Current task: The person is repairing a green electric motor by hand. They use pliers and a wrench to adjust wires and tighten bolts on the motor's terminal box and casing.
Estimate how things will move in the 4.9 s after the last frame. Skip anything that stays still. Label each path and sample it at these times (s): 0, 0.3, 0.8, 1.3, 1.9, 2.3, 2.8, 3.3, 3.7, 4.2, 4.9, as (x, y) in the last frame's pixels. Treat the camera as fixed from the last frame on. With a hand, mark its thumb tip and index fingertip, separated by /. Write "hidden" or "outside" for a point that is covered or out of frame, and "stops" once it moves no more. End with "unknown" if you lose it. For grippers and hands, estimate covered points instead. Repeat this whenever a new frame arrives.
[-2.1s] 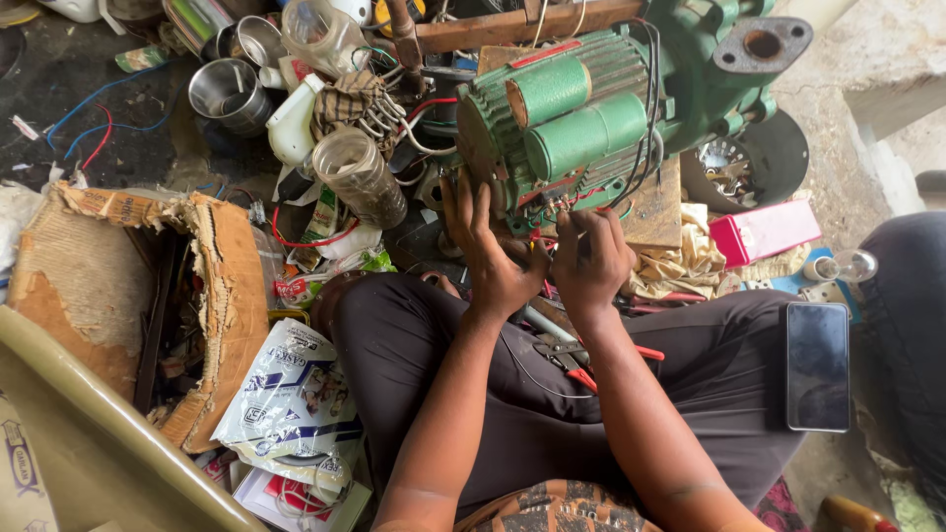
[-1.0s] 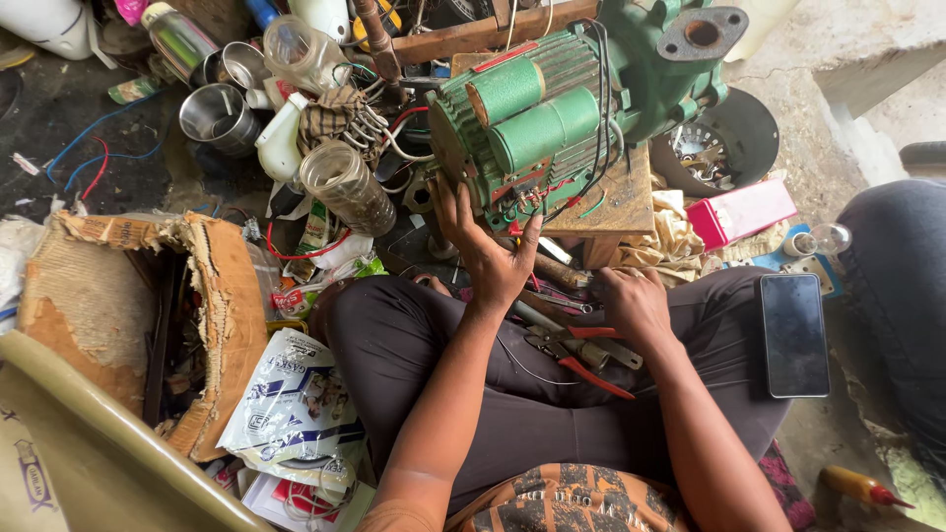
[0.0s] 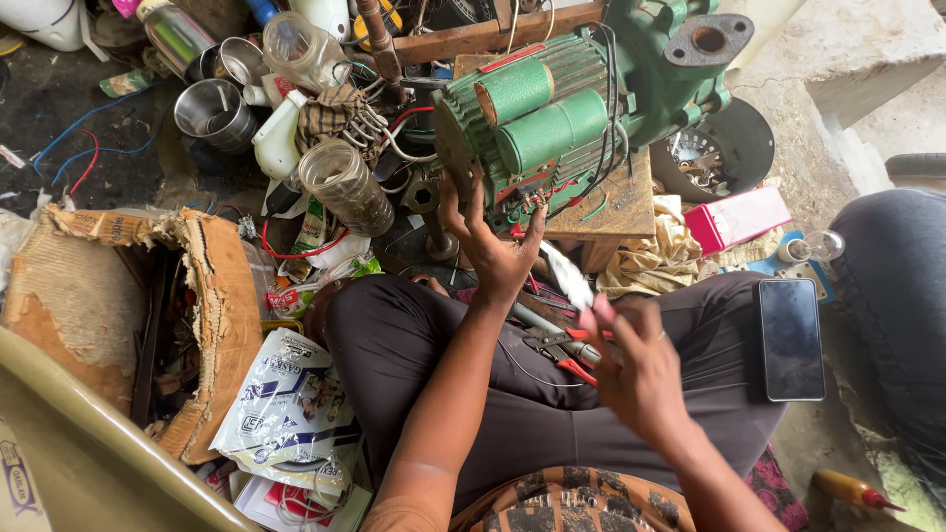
combination pliers with pink handles: (591, 310) (593, 267) (584, 265) (580, 265) (571, 280) (581, 264) (573, 275) (581, 266) (575, 265) (579, 272) (568, 270)
right hand: (605, 347)/(601, 314) (610, 323)/(590, 266) (602, 317)/(591, 263) (598, 324)/(593, 273) (588, 344)/(566, 293) (599, 318)/(590, 263) (591, 344)/(579, 288) (594, 322)/(591, 267) (583, 321)/(574, 271) (590, 326)/(573, 283) (574, 326)/(569, 274)

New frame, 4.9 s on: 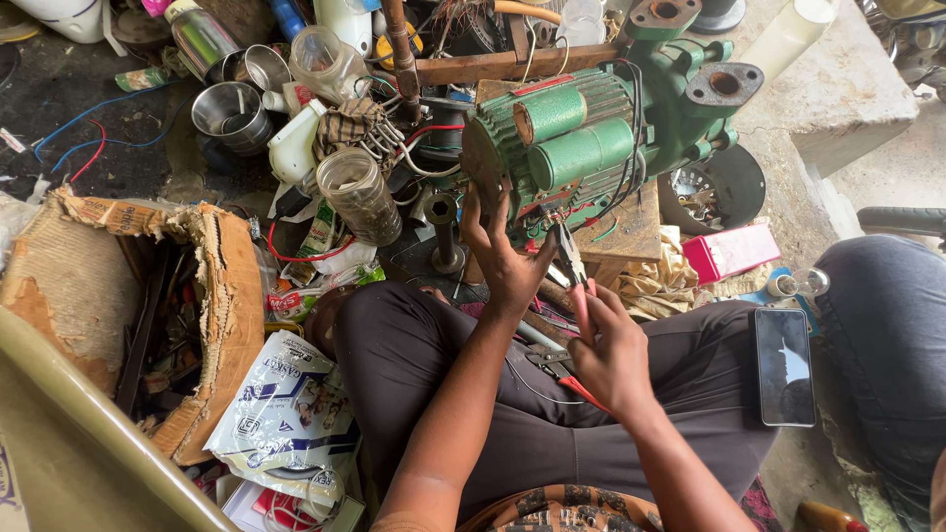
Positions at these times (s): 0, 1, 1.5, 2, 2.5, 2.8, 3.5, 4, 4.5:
combination pliers with pink handles: (582, 284) (587, 284) (593, 282) (586, 285) (582, 285) (582, 284) (594, 336) (586, 372) (581, 374)
left hand: (560, 226)/(501, 192) (557, 224)/(500, 192) (560, 226)/(501, 193) (559, 225)/(492, 194) (559, 226)/(493, 194) (559, 227)/(494, 195) (460, 199)/(444, 173) (461, 184)/(457, 173) (450, 173)/(457, 189)
right hand: (581, 340)/(580, 289) (590, 327)/(587, 290) (589, 335)/(589, 286) (565, 331)/(581, 288) (569, 331)/(578, 290) (574, 334)/(579, 297) (602, 378)/(592, 338) (600, 416)/(577, 372) (600, 414)/(571, 377)

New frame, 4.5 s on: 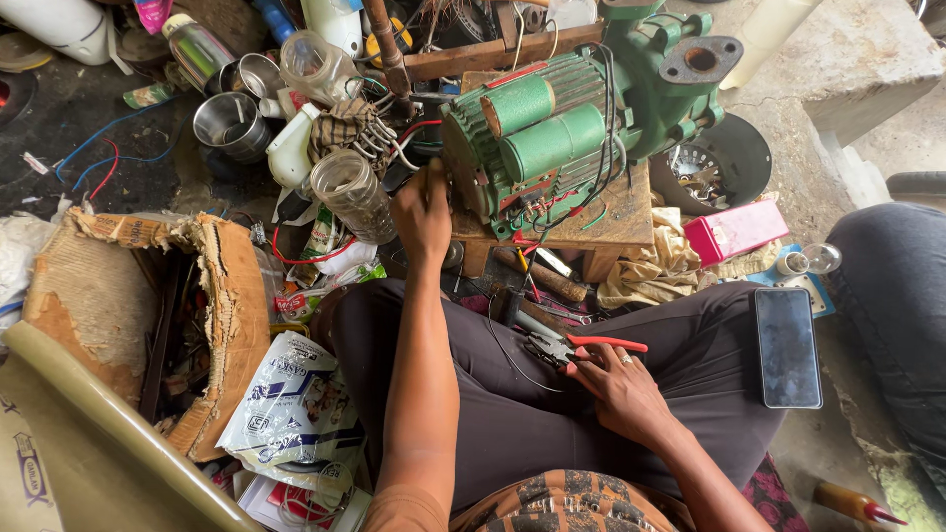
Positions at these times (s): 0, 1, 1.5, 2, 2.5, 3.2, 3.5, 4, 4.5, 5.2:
green electric pump motor: (579, 115) (579, 115) (579, 115) (579, 115) (579, 115) (588, 113) (562, 103) (582, 108) stops
combination pliers with pink handles: (573, 356) (560, 283) (566, 271) stops
hammer with metal pipe handle: (535, 325) (535, 325) (543, 318) (554, 309) (667, 366) (678, 104) (689, 51) (582, 333) (597, 333) (612, 379)
left hand: (436, 163)/(446, 178) (433, 161)/(450, 193) (444, 174)/(442, 163) (440, 163)/(451, 171) (437, 107)/(460, 90) (457, 146)/(468, 129) (494, 194)/(479, 161) (512, 209)/(503, 185) (514, 209)/(504, 181) (508, 206)/(493, 204)
right hand: (603, 396)/(572, 361) (563, 345)/(542, 304) (521, 306)/(525, 314) (521, 302)/(517, 295) (633, 336)/(642, 311) (679, 71)/(681, 74) (672, 31)/(680, 24) (586, 327)/(575, 298) (620, 302)/(600, 272) (611, 386)/(569, 362)

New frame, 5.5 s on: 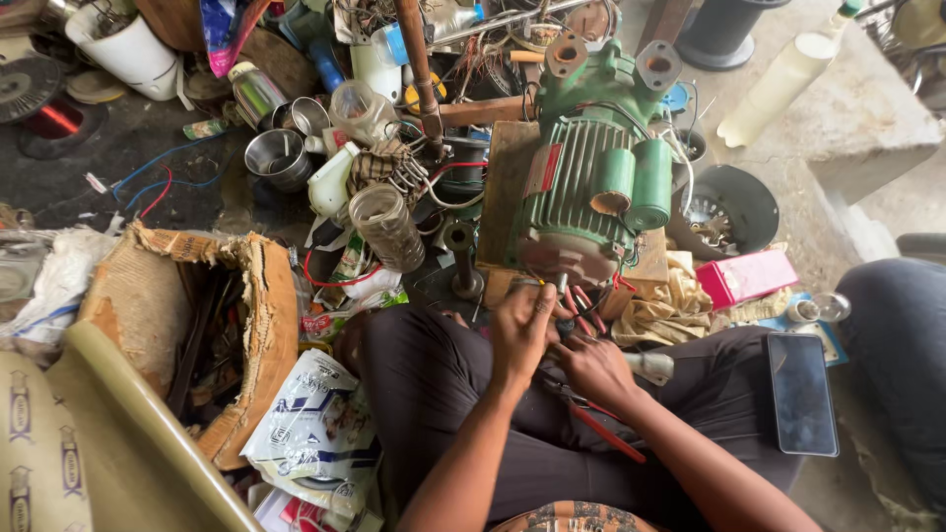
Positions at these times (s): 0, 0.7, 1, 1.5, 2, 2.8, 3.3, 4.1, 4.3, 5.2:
hammer with metal pipe handle: (602, 359) (586, 353) (589, 351) (592, 357) (596, 356) (590, 350) (579, 356) (577, 335) (561, 385) (581, 356)
left hand: (550, 282)/(556, 291) (564, 280)/(573, 289) (573, 281)/(557, 284) (563, 282)/(564, 298) (554, 277)/(581, 298) (569, 272)/(561, 287) (532, 277)/(546, 296) (552, 239)/(548, 208) (545, 245)/(542, 216) (557, 278)/(572, 288)
right hand: (562, 358)/(553, 336) (560, 357)/(541, 341) (564, 356)/(547, 341) (554, 359)/(549, 341) (551, 353)/(549, 340) (559, 354)/(551, 339) (545, 358)/(546, 351) (565, 363)/(548, 332) (561, 396)/(543, 366) (571, 362)/(572, 349)

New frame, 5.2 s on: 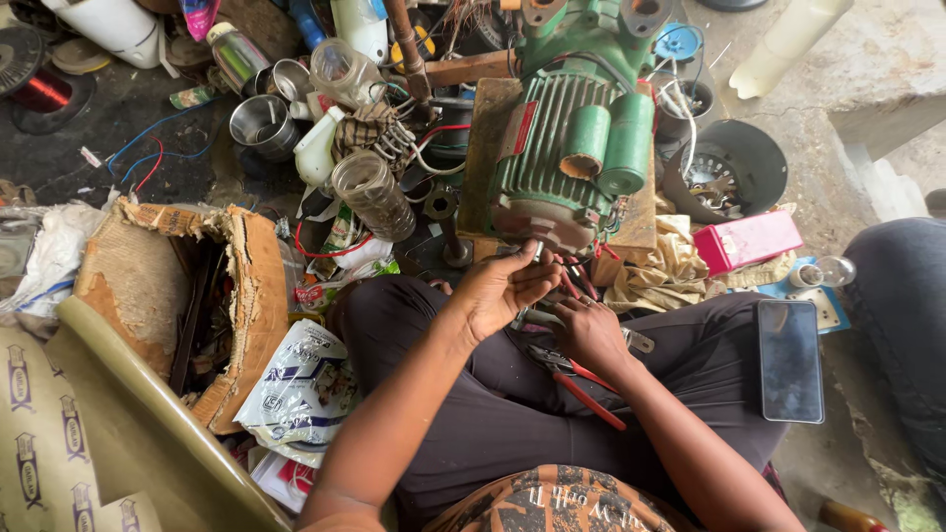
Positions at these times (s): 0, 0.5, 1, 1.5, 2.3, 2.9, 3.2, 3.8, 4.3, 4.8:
left hand: (530, 245)/(547, 256) (535, 243)/(543, 263) (552, 244)/(535, 253) (449, 208)/(445, 201) (427, 174)/(426, 156) (420, 158)/(425, 195) (429, 176)/(426, 156) (427, 163)/(426, 176) (427, 167)/(432, 172) (429, 175)/(426, 158)
right hand: (555, 329)/(557, 316) (552, 328)/(547, 315) (704, 36)/(720, 35) (613, 37)/(646, 40) (616, 29)/(657, 43) (629, 28)/(659, 25) (624, 36)/(661, 45) (633, 32)/(662, 30) (626, 35)/(660, 39) (626, 34)/(666, 51)

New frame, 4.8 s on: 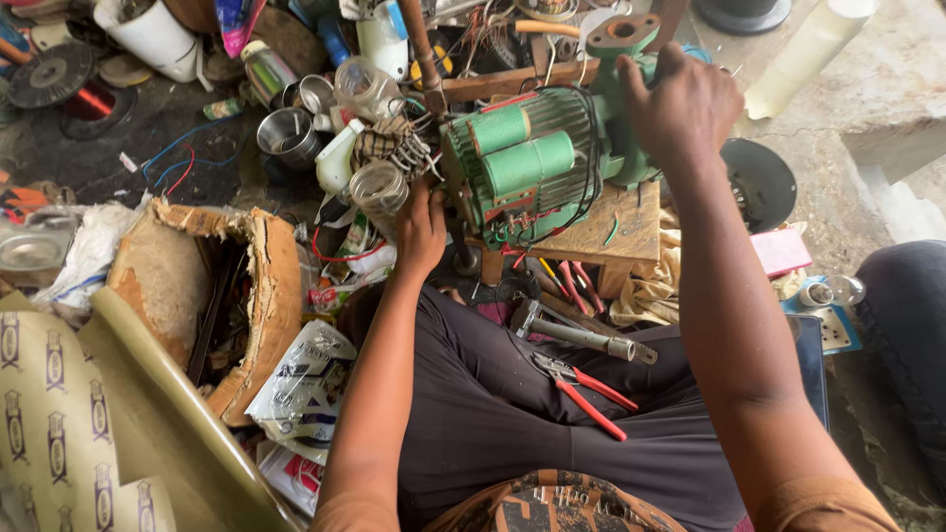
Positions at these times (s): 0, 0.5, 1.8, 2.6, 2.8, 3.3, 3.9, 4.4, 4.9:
left hand: (436, 192)/(435, 176) (432, 178)/(435, 210) (430, 176)/(439, 205) (430, 177)/(439, 218) (432, 179)/(435, 203) (432, 181)/(437, 179) (435, 180)/(437, 170) (431, 176)/(436, 181) (428, 180)/(433, 181)
right hand: (624, 64)/(663, 80) (624, 69)/(660, 75) (624, 68)/(659, 79) (625, 68)/(659, 75) (626, 66)/(658, 72) (628, 61)/(661, 72) (614, 51)/(653, 56) (611, 282)/(618, 282) (566, 318)/(568, 315)

